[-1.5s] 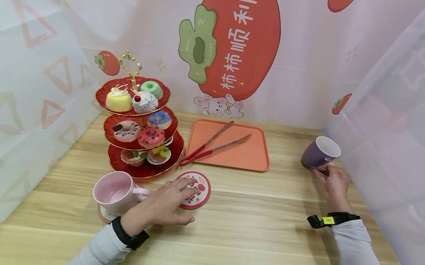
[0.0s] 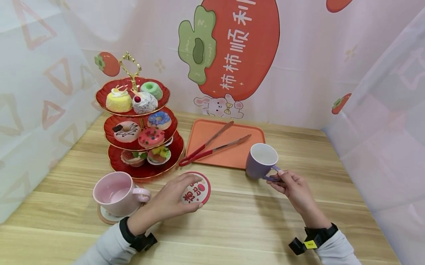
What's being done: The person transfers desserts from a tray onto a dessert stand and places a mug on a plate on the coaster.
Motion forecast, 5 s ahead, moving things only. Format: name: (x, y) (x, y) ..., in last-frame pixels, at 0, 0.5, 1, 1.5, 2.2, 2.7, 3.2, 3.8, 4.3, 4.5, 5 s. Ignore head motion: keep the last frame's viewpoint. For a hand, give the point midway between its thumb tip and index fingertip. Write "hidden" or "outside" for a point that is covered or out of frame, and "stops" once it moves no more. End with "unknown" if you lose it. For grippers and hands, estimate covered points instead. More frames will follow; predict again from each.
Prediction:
purple mug with white interior: (262, 161) (248, 166) (236, 172) (223, 175) (218, 176) (215, 176) (214, 177) (201, 178) (197, 179) stops
left hand: (199, 193) (204, 182) (206, 181) (211, 179) (211, 176) (209, 177) (206, 177) (195, 178) (190, 180) (190, 180) (186, 181)
right hand: (275, 175) (262, 181) (252, 187) (241, 190) (236, 191) (234, 190) (234, 190) (243, 182) (249, 180) stops

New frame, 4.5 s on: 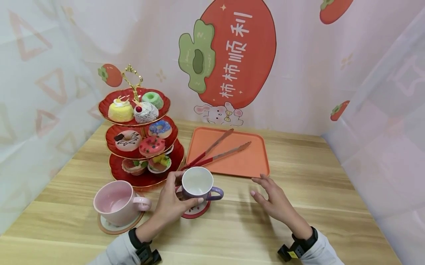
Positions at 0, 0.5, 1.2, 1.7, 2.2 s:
left hand: (191, 187) (186, 188) (186, 187) (184, 187) (181, 186)

